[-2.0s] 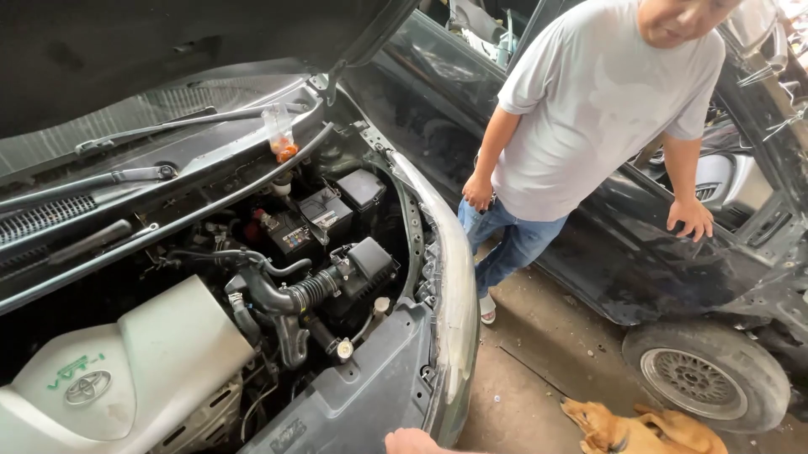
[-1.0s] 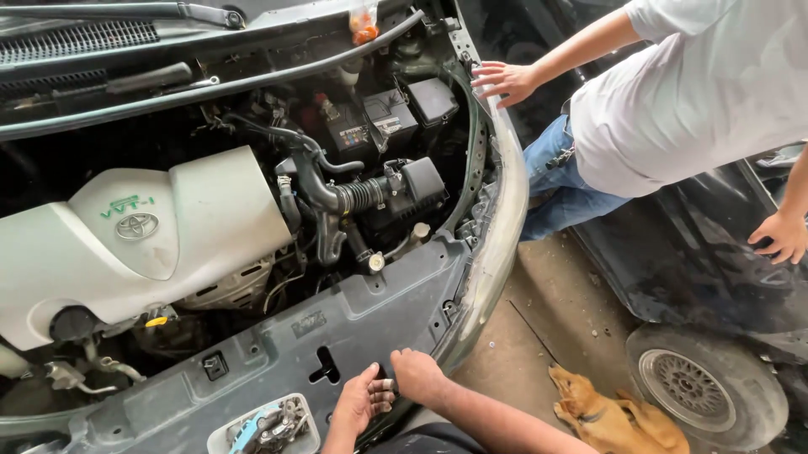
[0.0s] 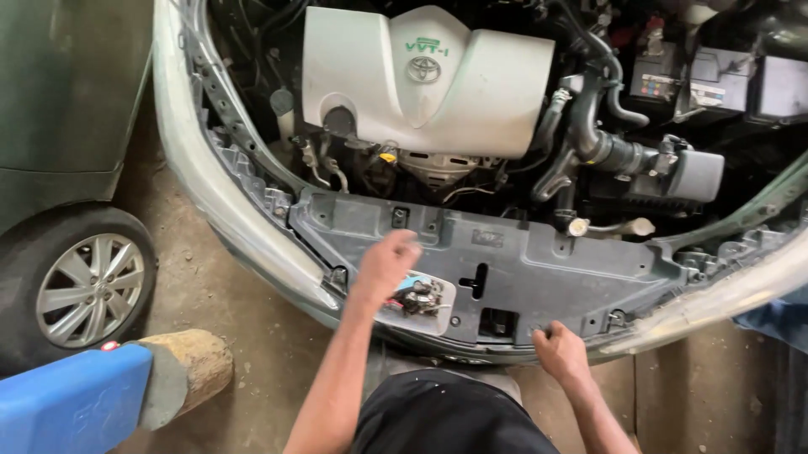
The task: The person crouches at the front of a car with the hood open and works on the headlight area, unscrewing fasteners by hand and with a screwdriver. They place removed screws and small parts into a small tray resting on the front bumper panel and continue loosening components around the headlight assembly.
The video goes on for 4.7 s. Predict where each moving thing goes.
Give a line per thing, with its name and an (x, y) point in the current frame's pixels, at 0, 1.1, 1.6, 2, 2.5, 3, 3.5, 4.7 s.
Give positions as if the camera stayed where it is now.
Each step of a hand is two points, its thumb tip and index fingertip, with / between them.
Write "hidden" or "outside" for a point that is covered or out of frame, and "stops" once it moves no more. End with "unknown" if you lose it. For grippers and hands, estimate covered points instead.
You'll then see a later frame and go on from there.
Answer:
small dark fasteners: (545, 332) (433, 259) (421, 255) (448, 254) (405, 252) (400, 252) (329, 223) hidden
left hand: (424, 256)/(422, 240) (305, 213)/(294, 204) (316, 214)/(304, 209) (311, 213)/(304, 212) (312, 212)/(307, 194) (312, 212)/(305, 211) (308, 211)/(300, 208) (297, 206)/(297, 205)
right hand: (539, 332)/(548, 337) (424, 259)/(434, 259) (417, 260)/(427, 259) (438, 256)/(448, 257) (398, 256)/(408, 253) (392, 253)/(403, 251) (329, 226)/(338, 221) (323, 224)/(327, 219)

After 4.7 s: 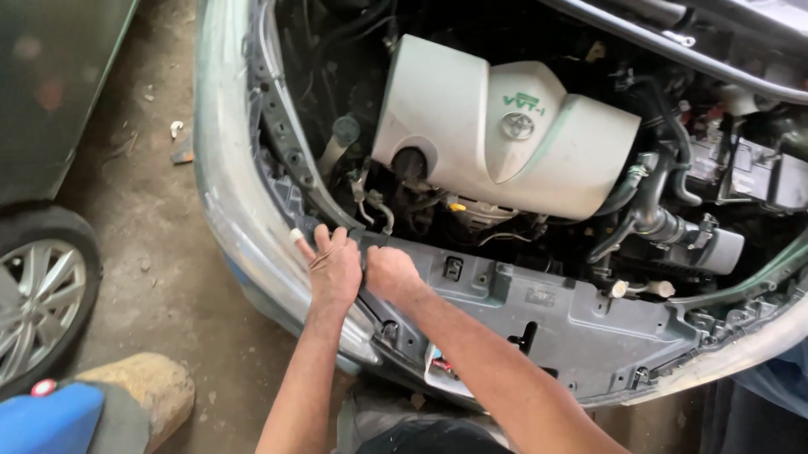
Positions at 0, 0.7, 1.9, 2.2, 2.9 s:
left hand: (355, 253)/(351, 250) (350, 259)/(345, 241) (345, 261)/(331, 251) stops

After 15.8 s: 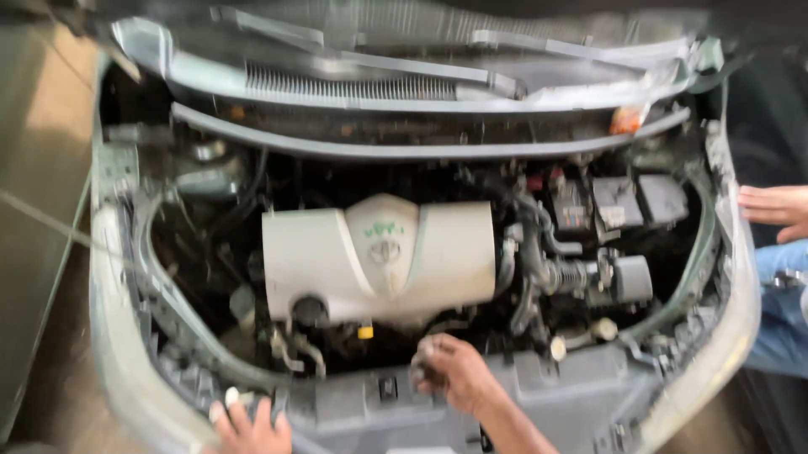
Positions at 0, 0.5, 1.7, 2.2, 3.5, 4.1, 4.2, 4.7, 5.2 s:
small dark fasteners: (423, 367) (458, 453) outside outside hidden hidden hidden hidden hidden
right hand: (429, 349)/(424, 349) outside/(463, 416) outside outside outside outside outside outside outside

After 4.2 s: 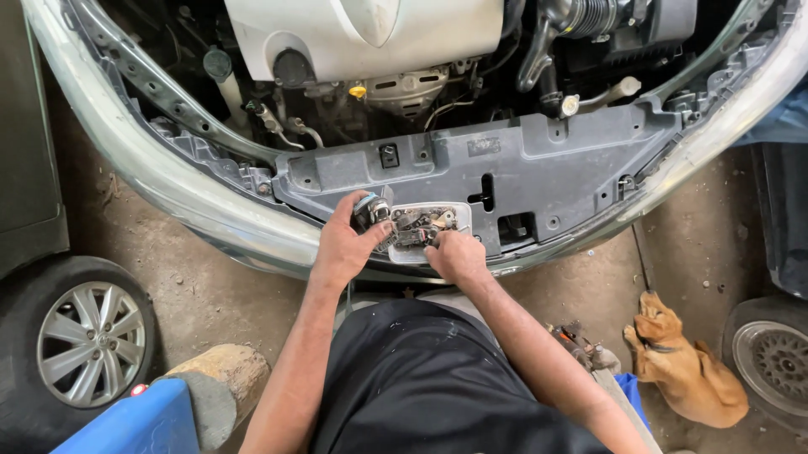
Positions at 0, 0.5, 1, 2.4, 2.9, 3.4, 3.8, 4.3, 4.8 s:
light blue toy car: (370, 211) (364, 238) (361, 243) (382, 252) stops
left hand: (391, 227)/(373, 198) (377, 241)/(359, 218) (370, 245)/(352, 223) (388, 257)/(375, 232) (386, 256)/(372, 233) (386, 258)/(371, 235) (381, 257)/(368, 237) stops
right hand: (427, 249)/(440, 250) (415, 235)/(417, 214) (427, 239)/(432, 227) (437, 240)/(436, 232) (431, 234)/(430, 227) (436, 234)/(436, 236) (446, 238)/(450, 233) (419, 246)/(422, 235) (419, 246)/(417, 235)

